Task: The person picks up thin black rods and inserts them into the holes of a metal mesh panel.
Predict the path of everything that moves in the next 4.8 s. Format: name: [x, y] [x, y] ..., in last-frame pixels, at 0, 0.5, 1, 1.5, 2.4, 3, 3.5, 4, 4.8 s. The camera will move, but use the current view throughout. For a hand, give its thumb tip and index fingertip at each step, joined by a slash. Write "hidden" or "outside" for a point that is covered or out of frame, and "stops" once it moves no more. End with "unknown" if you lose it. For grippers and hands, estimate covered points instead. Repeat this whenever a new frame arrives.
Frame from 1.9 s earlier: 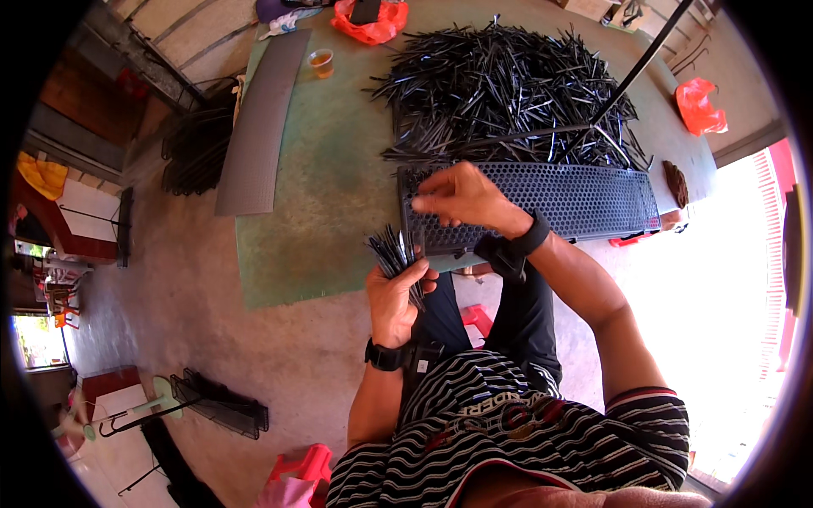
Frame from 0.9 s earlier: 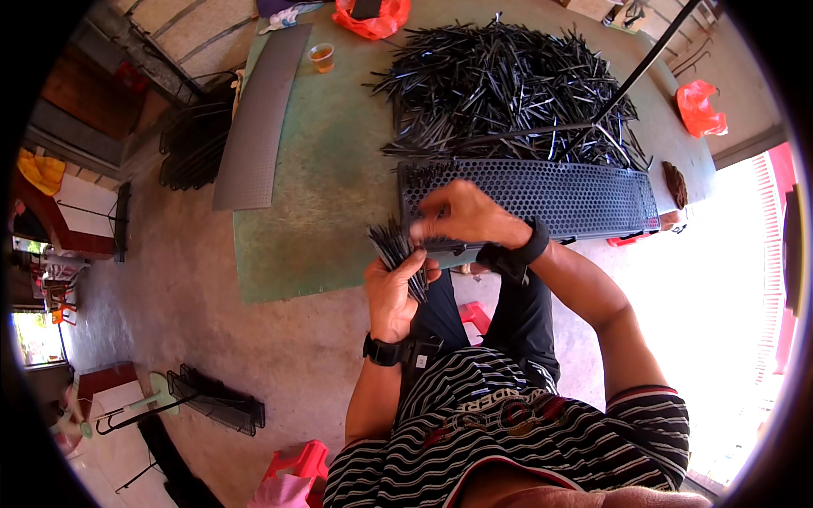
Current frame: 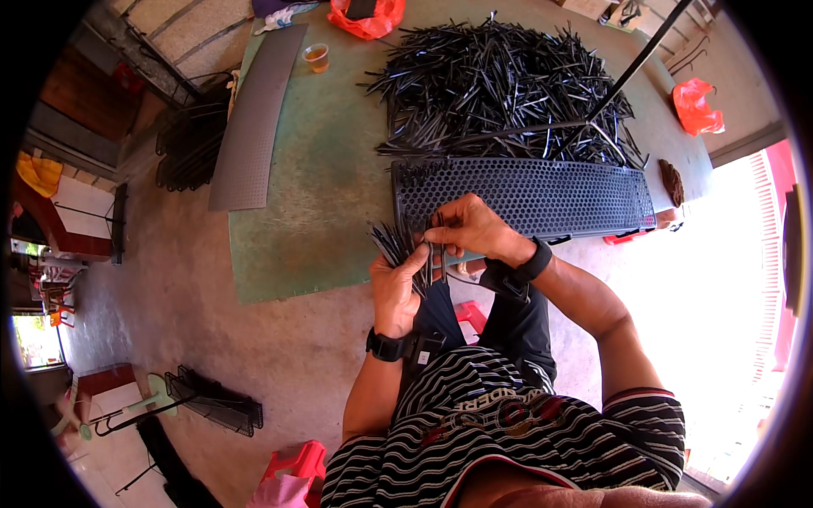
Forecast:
thin black rod: [442, 254] [447, 253] [445, 253] [453, 163] [430, 158] hidden hidden hidden hidden
thin black rod: hidden hidden hidden hidden hidden [441, 216] [443, 170] [417, 162] hidden
left hand: [422, 244]/[420, 238] [422, 244]/[423, 239] [425, 241]/[425, 237] [418, 245]/[416, 241] [412, 245]/[410, 240] [422, 247]/[422, 239] [407, 246]/[407, 241] stops
right hand: [430, 234]/[434, 240] [435, 226]/[434, 229] [432, 231]/[439, 237] [465, 168]/[464, 163] [444, 165]/[443, 158] [447, 202]/[444, 202] [446, 177]/[445, 167] [431, 172]/[428, 166] [445, 171]/[451, 176]

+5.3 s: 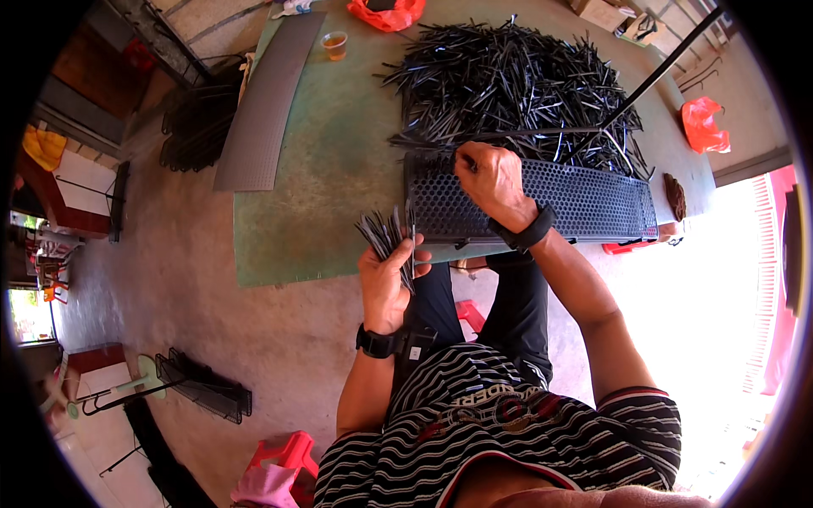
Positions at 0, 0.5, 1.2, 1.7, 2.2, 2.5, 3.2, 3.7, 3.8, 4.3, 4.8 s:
thin black rod: hidden hidden [460, 152] [448, 152] [441, 157] [438, 154] hidden hidden hidden hidden hidden
thin black rod: hidden hidden hidden hidden hidden hidden [470, 164] [457, 163] stops
right hand: [465, 160]/[469, 163] [470, 171]/[478, 172] [465, 157]/[467, 144] [454, 158]/[456, 145] [451, 161]/[452, 152] [444, 162]/[451, 157] [474, 169]/[474, 160] [458, 172]/[459, 164] [457, 172]/[457, 163] [453, 169]/[458, 158] [460, 170]/[470, 164]

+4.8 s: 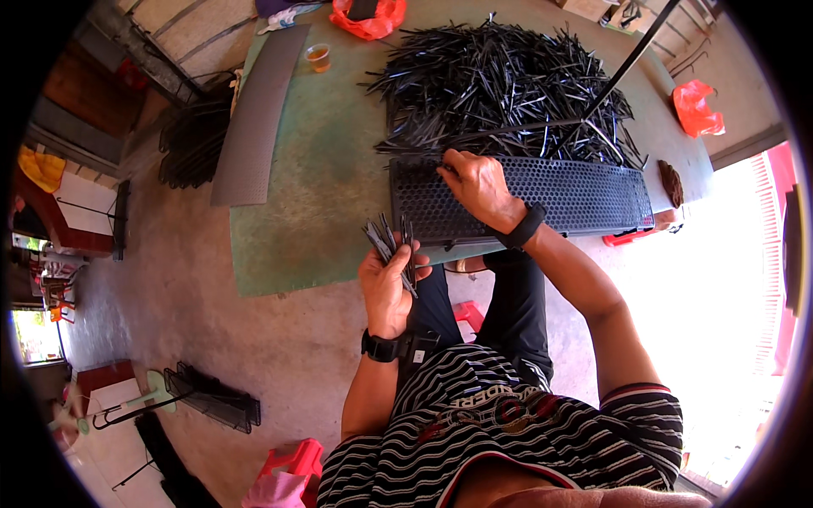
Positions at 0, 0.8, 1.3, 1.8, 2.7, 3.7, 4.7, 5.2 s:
bundle of thin black rods: [389, 244] [407, 237] [408, 230] [413, 226] [413, 230] [423, 232] [424, 227] [434, 231]
thin black rod: hidden [471, 148] [461, 147] [449, 158] hidden hidden hidden hidden
left hand: [405, 246]/[403, 238] [425, 236]/[423, 224] [423, 234]/[423, 227] [426, 232]/[427, 226] [428, 228]/[428, 224] [439, 236]/[439, 225] [438, 234]/[439, 232] [446, 240]/[447, 236]
right hand: [443, 173]/[452, 166] [479, 152]/[480, 141] [471, 142]/[472, 137] [454, 170]/[458, 166] [475, 148]/[474, 137] [472, 143]/[474, 138] [447, 188]/[459, 183] [467, 162]/[470, 151]

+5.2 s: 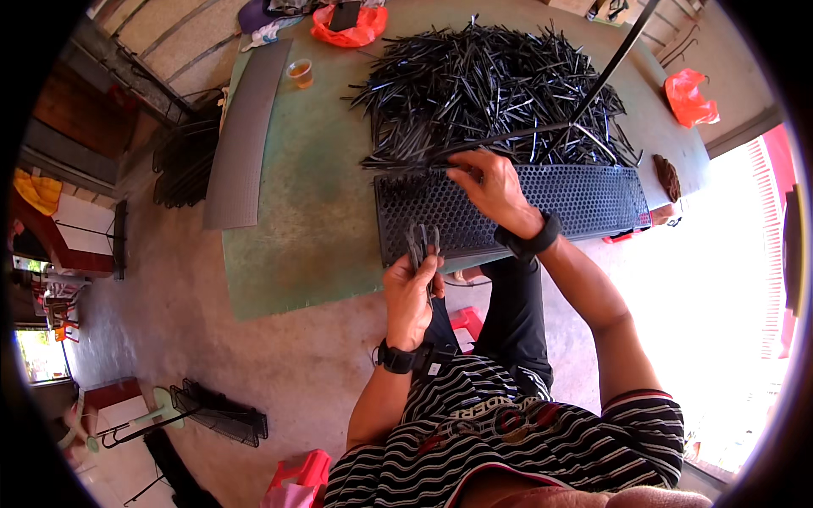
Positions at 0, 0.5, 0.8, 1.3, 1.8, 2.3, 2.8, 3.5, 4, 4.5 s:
bundle of thin black rods: [422, 249] [408, 251] [403, 252] [413, 256] [403, 256] [400, 252] [404, 252] [406, 254] [402, 256] [407, 263]
thin black rod: hidden hidden hidden [422, 256] [453, 189] [444, 176] [428, 172] hidden hidden hidden
left hand: [434, 257]/[436, 253] [419, 258]/[421, 254] [415, 259]/[417, 255] [428, 259]/[431, 256] [417, 257]/[419, 247] [411, 259]/[417, 254] [414, 260]/[421, 256] [418, 256]/[417, 244] [406, 261]/[411, 259] [408, 265]/[409, 253]
right hand: [453, 176]/[455, 164] [444, 171]/[449, 170] [446, 163]/[450, 162] [427, 246]/[433, 248] [462, 180]/[459, 176] [450, 184]/[448, 175] [447, 185]/[437, 170] [458, 177]/[455, 160] [441, 174]/[440, 162] [411, 230]/[417, 242]

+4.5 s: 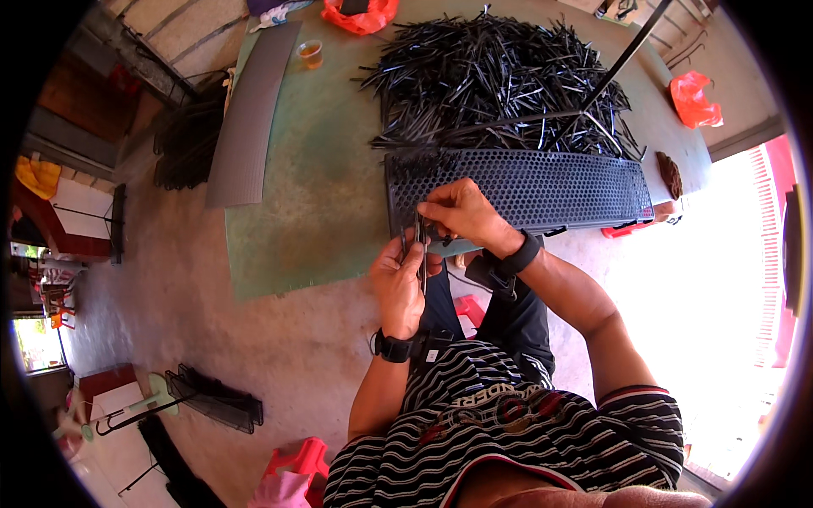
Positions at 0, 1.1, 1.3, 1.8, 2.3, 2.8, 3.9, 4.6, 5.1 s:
bundle of thin black rods: [417, 241] [402, 254] [401, 249] [394, 238] [389, 242] [402, 235] [399, 235] stops
thin black rod: hidden [420, 261] [419, 231] [413, 168] hidden hidden hidden hidden hidden
thin black rod: hidden hidden hidden hidden hidden hidden [404, 221] [414, 155] [408, 165]
left hand: [418, 242]/[418, 231] [410, 250]/[407, 240] [406, 253]/[408, 246] [397, 252]/[404, 244] [387, 245]/[393, 237] [405, 248]/[409, 240] [396, 250]/[403, 243] [399, 247]/[406, 238] [396, 246]/[406, 236]
right hand: [422, 208]/[428, 220] [422, 240]/[427, 240] [428, 204]/[425, 197] [409, 163]/[408, 153] [424, 267]/[413, 259] [437, 196]/[435, 176] [410, 194]/[414, 188] [420, 156]/[425, 149] [420, 175]/[424, 169]

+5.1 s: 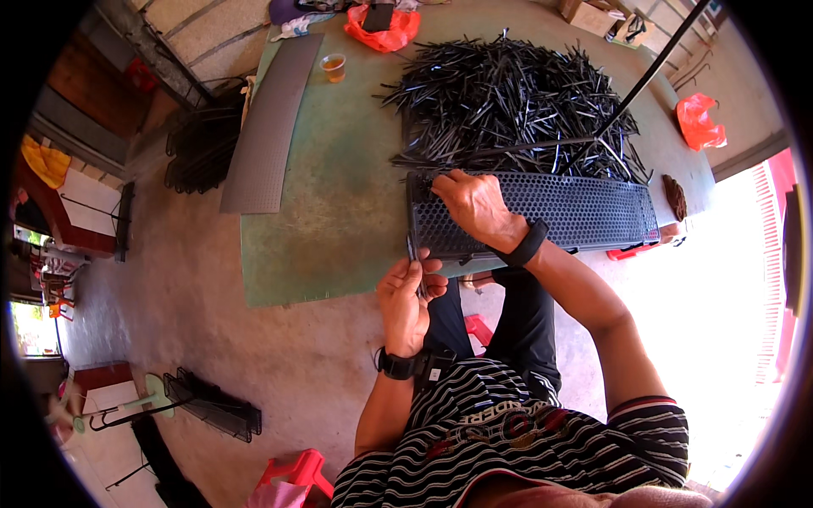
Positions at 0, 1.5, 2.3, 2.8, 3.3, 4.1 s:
left hand: [415, 263]/[425, 253] [481, 294]/[471, 277] [486, 285]/[488, 277] [491, 275]/[495, 270] [471, 278]/[473, 269] [429, 346]/[433, 324]
right hand: [441, 194]/[444, 189] [446, 193]/[445, 182] [458, 194]/[456, 186] [448, 195]/[445, 186] [462, 199]/[453, 191] [503, 197]/[500, 173]

